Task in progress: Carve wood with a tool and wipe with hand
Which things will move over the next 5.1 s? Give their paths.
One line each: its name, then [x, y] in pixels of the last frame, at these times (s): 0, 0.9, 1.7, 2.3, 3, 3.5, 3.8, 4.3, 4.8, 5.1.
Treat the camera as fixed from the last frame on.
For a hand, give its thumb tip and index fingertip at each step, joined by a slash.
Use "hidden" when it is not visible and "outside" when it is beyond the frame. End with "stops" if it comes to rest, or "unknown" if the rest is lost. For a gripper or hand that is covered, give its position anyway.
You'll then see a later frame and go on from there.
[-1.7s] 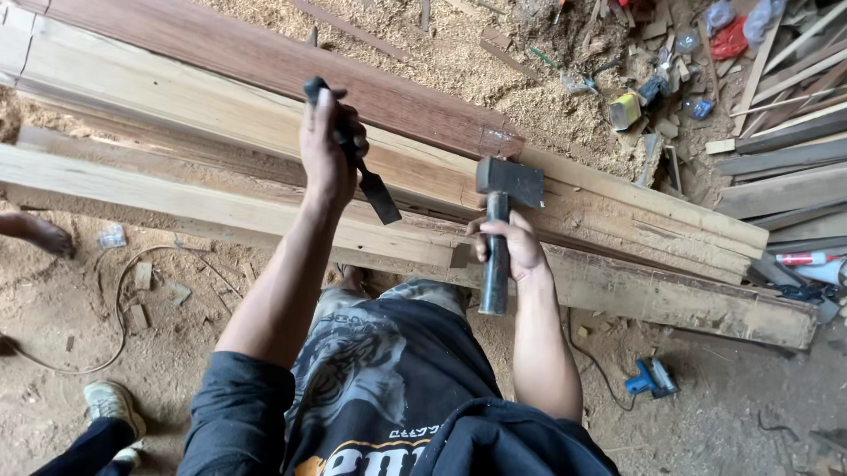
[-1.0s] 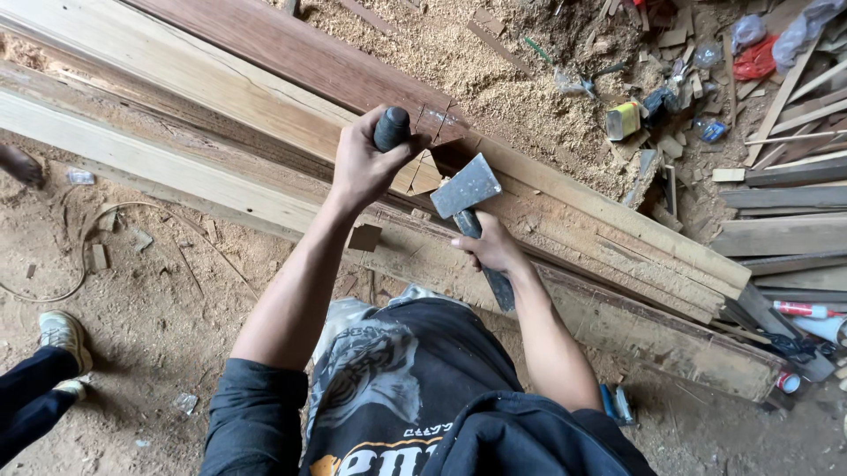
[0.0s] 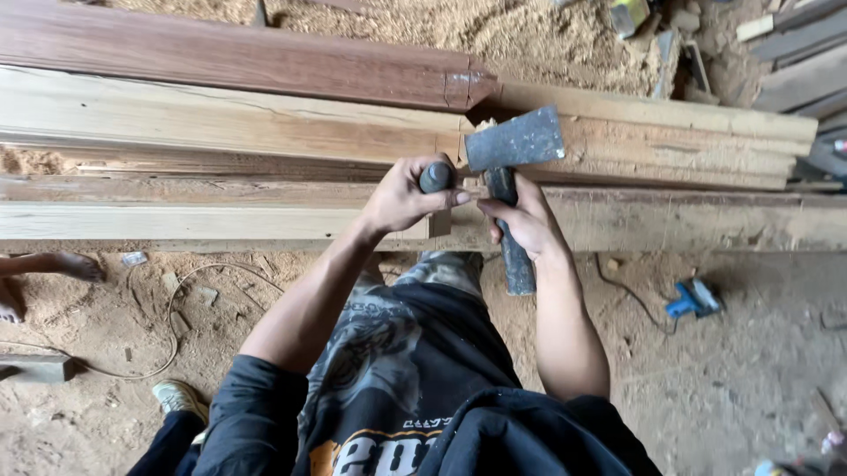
chisel with black handle: [435, 178] [441, 194] [439, 205] [438, 214] [443, 238] [450, 247] [447, 241] [449, 244] [447, 239] [439, 243]
hatchet with dark handle: [508, 178] [540, 181] [478, 229] [515, 227] [535, 318] [529, 344] [535, 358] [549, 365] [519, 333] [527, 347]
left hand: [463, 201]/[449, 194] [472, 220]/[457, 209] [463, 221]/[458, 207] [465, 241]/[461, 219] [477, 264]/[463, 257] [482, 276]/[484, 262] [478, 265]/[477, 256] stops
right hand: [478, 199]/[487, 191] [512, 212]/[518, 215] [484, 246]/[483, 203] [516, 260]/[526, 251] [482, 326]/[487, 319] [484, 343]/[476, 368] [484, 359]/[476, 383] [487, 349]/[477, 363] [481, 340]/[479, 374] [492, 360]/[495, 365]

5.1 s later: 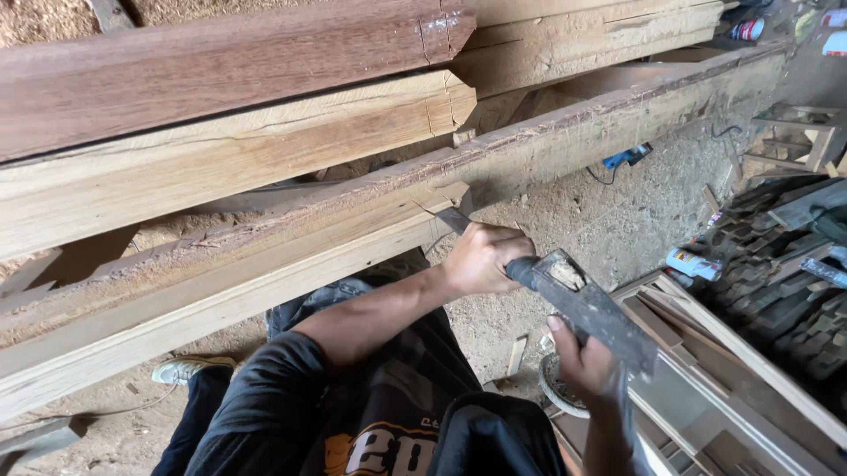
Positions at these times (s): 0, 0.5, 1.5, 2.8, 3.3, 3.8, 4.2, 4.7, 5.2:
chisel with black handle: [490, 249] [491, 243] [482, 236] [512, 284] [497, 248] [494, 244] [491, 244] [487, 242] [476, 238]
hatchet with dark handle: [589, 313] [590, 309] [704, 402] [655, 336] [657, 336] [644, 351] [632, 352] [601, 309] [564, 299]
left hand: [539, 261]/[535, 258] [533, 257]/[531, 254] [518, 250]/[520, 246] [542, 313]/[546, 297] [541, 272]/[539, 260] [535, 264]/[535, 254] [526, 261]/[528, 255] [525, 257]/[524, 252] [521, 263]/[523, 251]
right hand: [562, 331]/[566, 335] [561, 326]/[571, 316] [651, 395]/[611, 364] [594, 321]/[579, 323] [584, 319]/[571, 321] [583, 338]/[571, 330] [573, 330]/[561, 337] [567, 319]/[570, 316] [557, 316]/[547, 312]

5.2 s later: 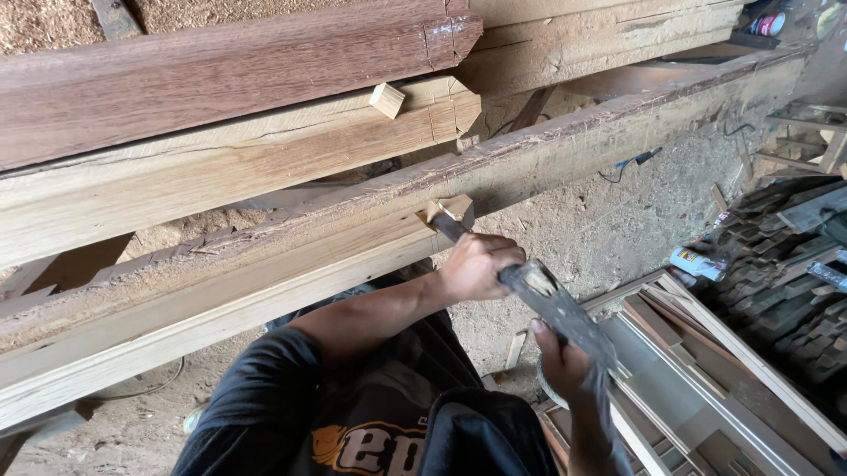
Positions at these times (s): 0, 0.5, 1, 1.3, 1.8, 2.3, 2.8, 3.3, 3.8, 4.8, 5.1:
chisel with black handle: [476, 251] [480, 255] [474, 243] [486, 262] [450, 232] [471, 248] [470, 247] [391, 166] [377, 170] [76, 437] outside
hatchet with dark handle: [562, 317] [607, 362] [563, 300] [606, 325] [542, 293] [554, 306] [553, 315] [564, 295] [547, 292] [327, 268] [121, 351]
left hand: [521, 278]/[524, 266] [513, 271]/[517, 265] [520, 252]/[505, 251] [531, 286]/[519, 278] [514, 284]/[503, 270] [509, 270]/[506, 264] [507, 267]/[507, 259] [432, 197]/[432, 186] [414, 200]/[411, 187] [69, 459]/[64, 397] outside
right hand: [555, 334]/[545, 329] [552, 333]/[551, 338] [537, 300]/[541, 331] [561, 321]/[543, 346] [525, 320]/[528, 327] [533, 323]/[539, 347] [532, 314]/[536, 329] [533, 304]/[523, 333] [520, 307]/[512, 335] [331, 308]/[340, 290] [156, 388]/[151, 365]

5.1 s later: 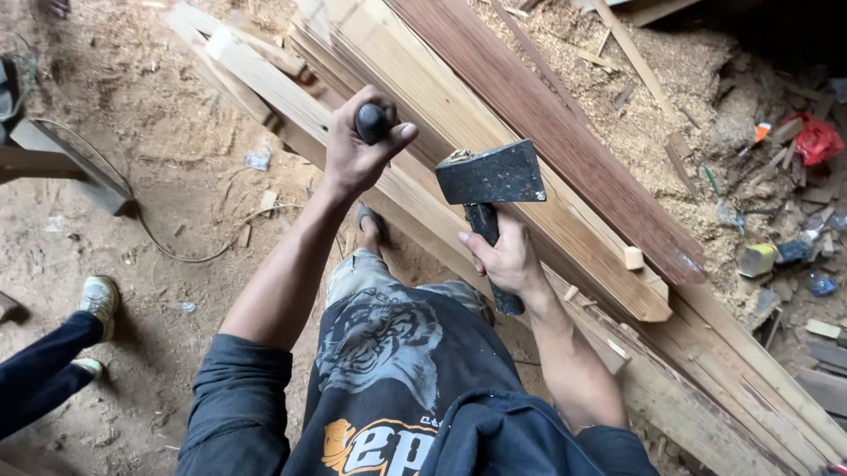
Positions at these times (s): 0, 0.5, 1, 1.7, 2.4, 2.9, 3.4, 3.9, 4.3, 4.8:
chisel with black handle: [372, 126] outside outside outside outside [237, 2] [253, 6] [235, 10] [232, 26] [245, 36]
hatchet with dark handle: [490, 201] [393, 116] [374, 78] outside outside outside outside outside outside outside
left hand: [415, 124]/[390, 121] outside outside outside outside outside [285, 8]/[278, 14] [271, 14]/[263, 16] [276, 13]/[263, 22] [283, 41]/[281, 28]
right hand: [464, 233]/[471, 223] [366, 154]/[380, 154] [351, 116]/[358, 99] outside outside outside outside outside outside [209, 6]/outside

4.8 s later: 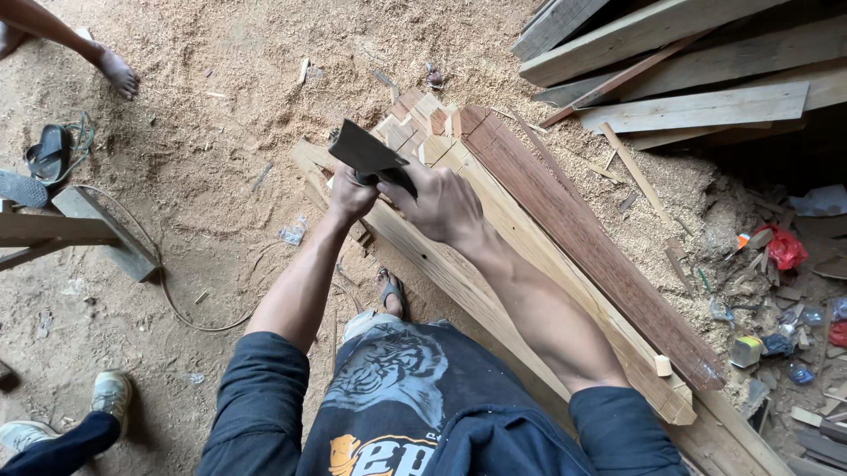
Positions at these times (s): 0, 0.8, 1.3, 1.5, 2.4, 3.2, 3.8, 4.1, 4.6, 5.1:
chisel with black handle: [361, 177] [400, 168] [495, 214] [520, 234] [596, 369] [585, 344] [586, 354] [587, 358] [658, 387] [730, 462]
hatchet with dark handle: [373, 156] [476, 150] [536, 216] [557, 242] [631, 376] [621, 352] [621, 354] [625, 358] [691, 406] outside
pale wooden beam with notched ends: [457, 284] [457, 284] [496, 312] [496, 314] [594, 407] [525, 351] [522, 344] [515, 346] [557, 376] [645, 444]
left hand: [389, 181]/[393, 174] [403, 140]/[408, 154] [452, 275]/[451, 252] [450, 306]/[450, 274] [538, 388]/[555, 368] [471, 338]/[512, 316] [500, 368]/[536, 331] [486, 361]/[532, 324] [519, 383]/[567, 363] [603, 443]/[640, 426]
right hand: [383, 190]/[399, 178] [445, 181]/[454, 160] [507, 225]/[510, 226] [528, 251]/[530, 253] [605, 388]/[605, 389] [598, 362]/[599, 366] [600, 368]/[603, 372] [604, 374]/[606, 378] [663, 404]/[662, 411] outside

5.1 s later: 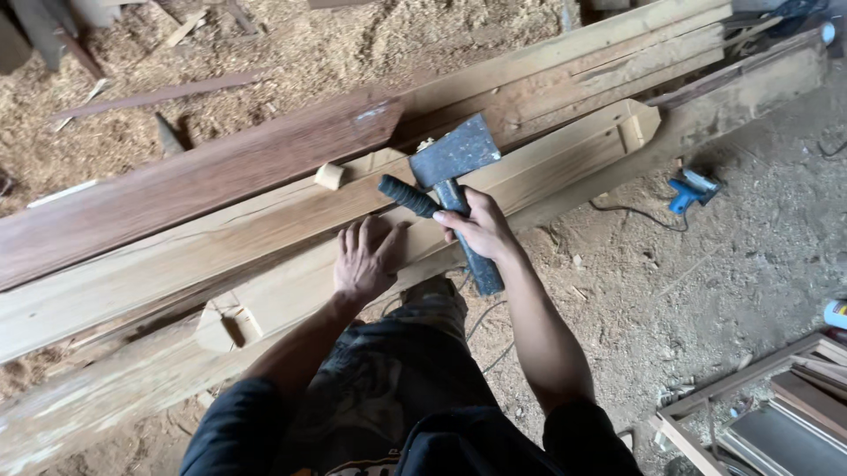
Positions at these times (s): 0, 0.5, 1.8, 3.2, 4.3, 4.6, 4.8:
chisel with black handle: [418, 202] [581, 119] [554, 55] [263, 216] [215, 290] [215, 294] [240, 272]
hatchet with dark handle: [457, 185] [617, 107] [589, 59] [292, 186] [238, 260] [237, 259] [269, 244]
pale wooden beam with notched ends: [430, 225] [549, 141] [570, 94] stops
pale wooden beam with crack: [199, 251] [199, 251] [199, 251] [166, 303] [140, 377] [103, 396] [114, 398]
left hand: [394, 279]/[398, 229] [537, 180]/[521, 150] [504, 119]/[492, 89] [249, 304]/[250, 272] [255, 348]/[260, 302] [249, 350]/[235, 311] [256, 282]/[254, 264]
right hand: [435, 213]/[443, 214] [596, 132]/[598, 134] [567, 75]/[570, 85] [286, 223]/[297, 221] [241, 292]/[252, 286] [242, 297]/[254, 290] [269, 283]/[281, 276]

